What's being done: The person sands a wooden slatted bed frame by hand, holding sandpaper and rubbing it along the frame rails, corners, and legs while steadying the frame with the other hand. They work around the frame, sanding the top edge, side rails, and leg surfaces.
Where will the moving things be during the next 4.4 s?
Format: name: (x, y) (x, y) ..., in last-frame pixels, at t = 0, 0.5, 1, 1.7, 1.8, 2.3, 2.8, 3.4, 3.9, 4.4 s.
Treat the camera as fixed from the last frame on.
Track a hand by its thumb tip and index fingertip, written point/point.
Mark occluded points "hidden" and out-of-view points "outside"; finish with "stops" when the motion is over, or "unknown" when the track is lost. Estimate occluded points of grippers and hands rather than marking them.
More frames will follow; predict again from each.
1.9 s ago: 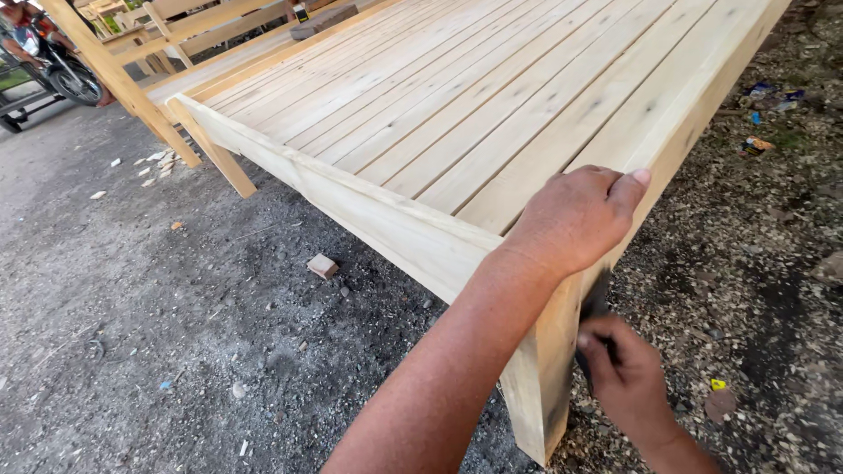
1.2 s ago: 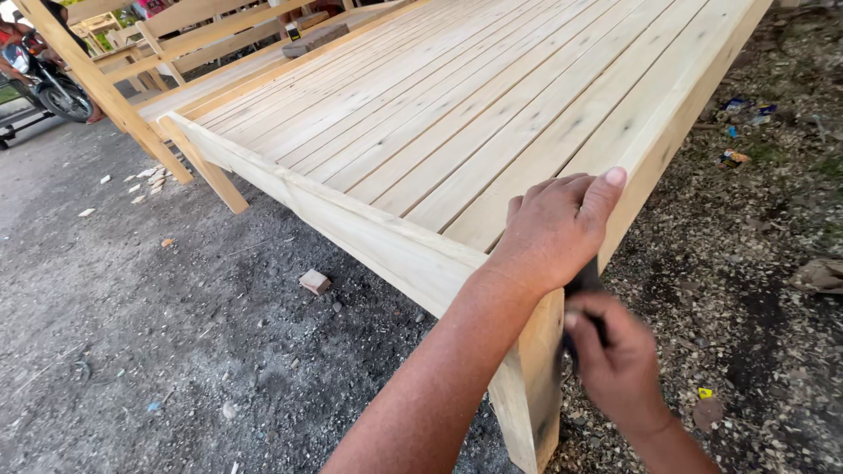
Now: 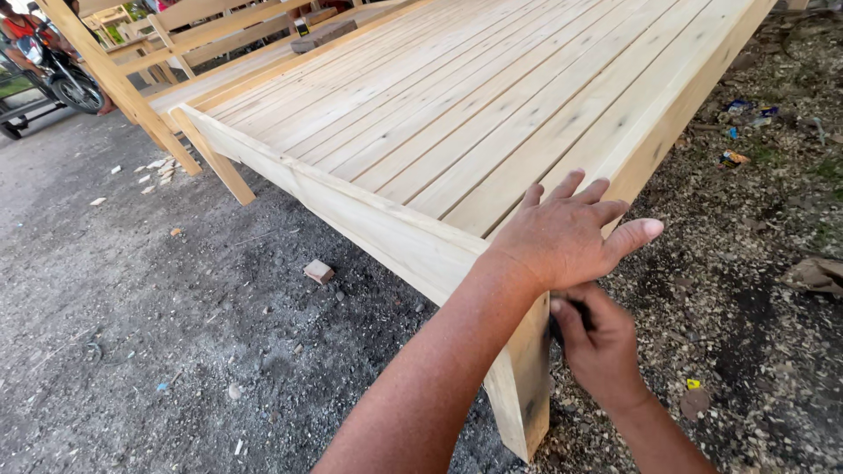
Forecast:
dark gray sandpaper sheet: (572, 316) (578, 310) (573, 275) (567, 338) (569, 305) (572, 286) (561, 378) (575, 388) (572, 392) (574, 397)
left hand: (653, 232)/(620, 205) (610, 277)/(593, 276) (565, 268)/(544, 274) (552, 258)/(547, 270) stops
right hand: (561, 311)/(556, 299) (562, 306)/(557, 307) (562, 316)/(559, 310) (552, 352)/(550, 343) (564, 327)/(560, 322) (562, 319)/(561, 318) (550, 375)/(540, 362) (552, 347)/(527, 361) (545, 356)/(522, 365) (573, 363)/(548, 361)

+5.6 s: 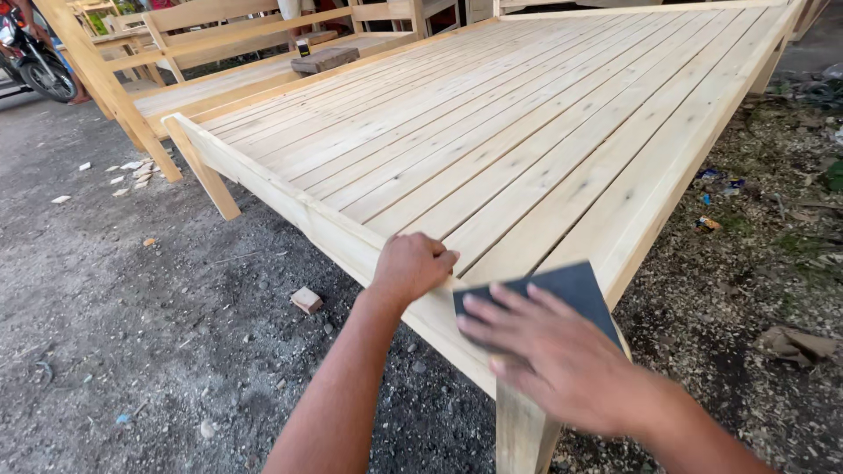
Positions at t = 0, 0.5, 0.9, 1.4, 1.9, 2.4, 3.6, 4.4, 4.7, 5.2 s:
dark gray sandpaper sheet: (540, 313) (523, 340) (526, 321) (593, 356) (645, 422) (636, 377) (615, 391) (629, 435) (621, 370) (616, 419)
left hand: (455, 254)/(444, 266) (442, 265)/(428, 271) (446, 264)/(438, 234) (532, 294)/(540, 263) (592, 344)/(615, 330) (576, 318)/(589, 317) (586, 289)/(567, 314) (587, 290)/(565, 313) (585, 281)/(569, 307) (585, 280)/(567, 308)
right hand: (495, 365)/(469, 327) (484, 415)/(445, 369) (485, 384)/(453, 338) (516, 402)/(505, 324) (613, 425)/(638, 374) (609, 371)/(661, 340) (598, 400)/(627, 357) (627, 425)/(633, 376) (587, 376)/(627, 334) (565, 417)/(586, 365)

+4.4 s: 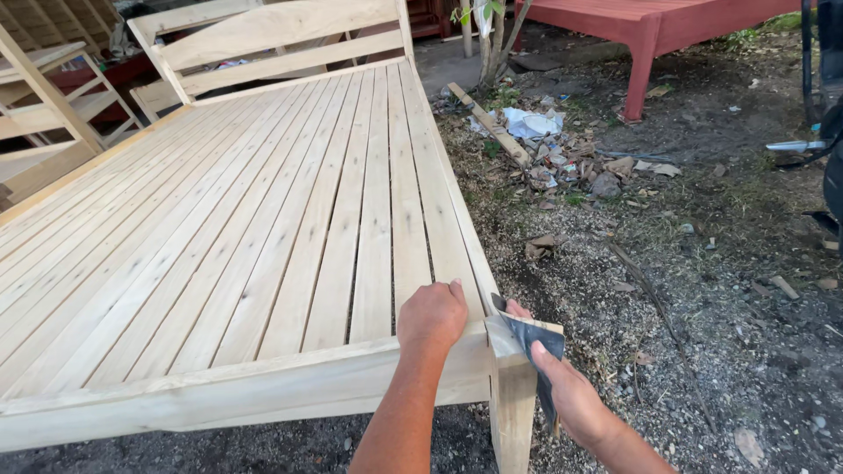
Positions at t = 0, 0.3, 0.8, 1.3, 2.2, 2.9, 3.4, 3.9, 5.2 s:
dark gray sandpaper sheet: (535, 345) (506, 313) (529, 340) (521, 334) (510, 317) (522, 335) (520, 323) (506, 300) (527, 340)
right hand: (533, 339)/(510, 313) (496, 331)/(492, 292) (508, 363)/(491, 326) (511, 349)/(496, 318) (501, 340)/(486, 309) (516, 346)/(499, 312) (519, 331)/(498, 308) (510, 312)/(492, 317) (533, 351)/(516, 336)

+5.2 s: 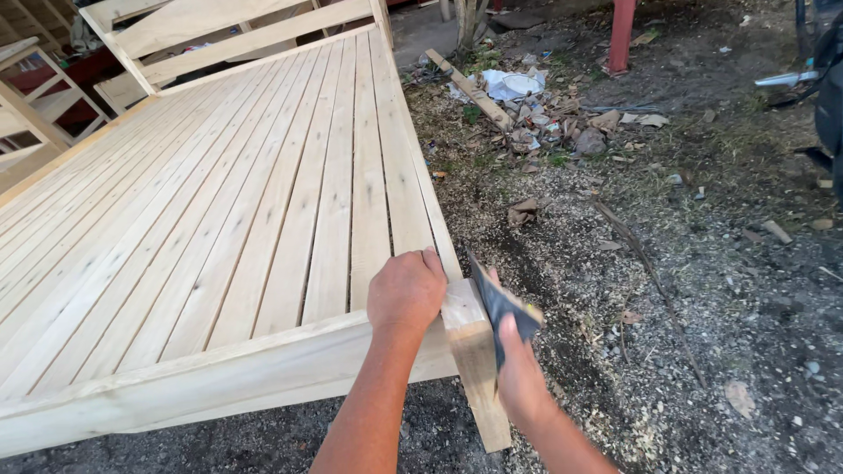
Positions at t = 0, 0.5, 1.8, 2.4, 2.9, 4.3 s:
dark gray sandpaper sheet: (503, 309) (507, 339) (495, 365) (493, 358) (494, 358) (502, 374)
left hand: (431, 251)/(428, 277) (487, 282)/(485, 286) (483, 325)/(489, 300) stops
right hand: (509, 320)/(494, 306) (504, 347)/(488, 322) (486, 356)/(457, 366) (485, 352)/(466, 365) (492, 355)/(470, 344) (495, 370)/(476, 357)

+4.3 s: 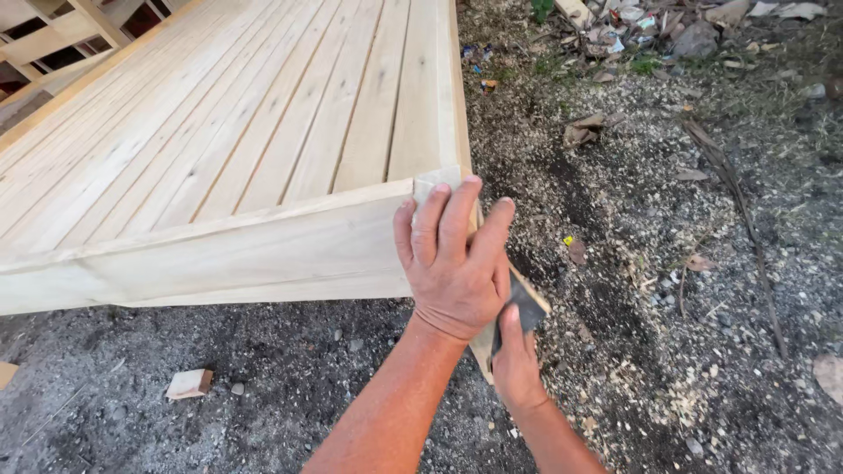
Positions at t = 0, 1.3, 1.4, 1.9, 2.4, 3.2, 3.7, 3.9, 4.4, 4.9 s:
dark gray sandpaper sheet: (524, 307) (538, 257) (537, 277) (531, 309) (530, 318) (545, 276) (506, 112) (453, 125) (323, 203) (190, 236)
left hand: (497, 240)/(505, 206) (512, 243)/(524, 197) (514, 268)/(532, 221) (508, 287)/(534, 239) (510, 280)/(534, 236) (513, 276)/(539, 236) (442, 199)/(387, 126) (370, 108)/(331, 39) (330, 244)/(309, 173) (248, 225)/(234, 184)
right hand: (516, 301)/(498, 286) (518, 257)/(489, 244) (518, 266)/(493, 250) (517, 290)/(492, 280) (517, 293)/(491, 286) (525, 264)/(494, 255) (536, 114)/(479, 115) (486, 82)/(459, 76) (442, 142)/(463, 165) (456, 144)/(474, 162)

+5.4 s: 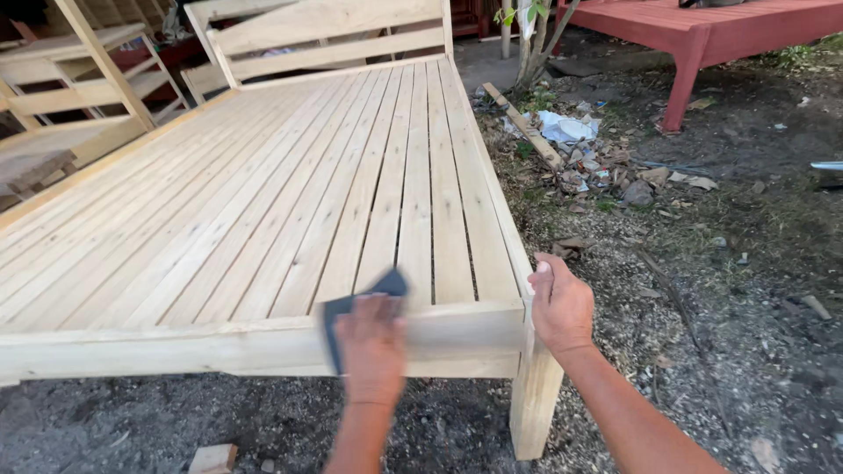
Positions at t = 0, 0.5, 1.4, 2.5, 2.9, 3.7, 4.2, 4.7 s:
dark gray sandpaper sheet: (362, 313) (368, 317) (440, 309) (459, 314) (358, 326) (431, 316) (417, 313) (446, 320)
left hand: (401, 317)/(399, 295) (404, 318)/(404, 293) (483, 311)/(473, 290) (500, 338)/(492, 296) (409, 324)/(394, 298) (468, 313)/(465, 301) (458, 326)/(450, 299) (470, 346)/(481, 307)
right hand: (544, 268)/(538, 257) (541, 266)/(536, 256) (523, 272)/(530, 280) (530, 278)/(530, 268) (529, 280)/(530, 271) (533, 280)/(531, 265) (535, 278)/(534, 267) (544, 283)/(541, 267)

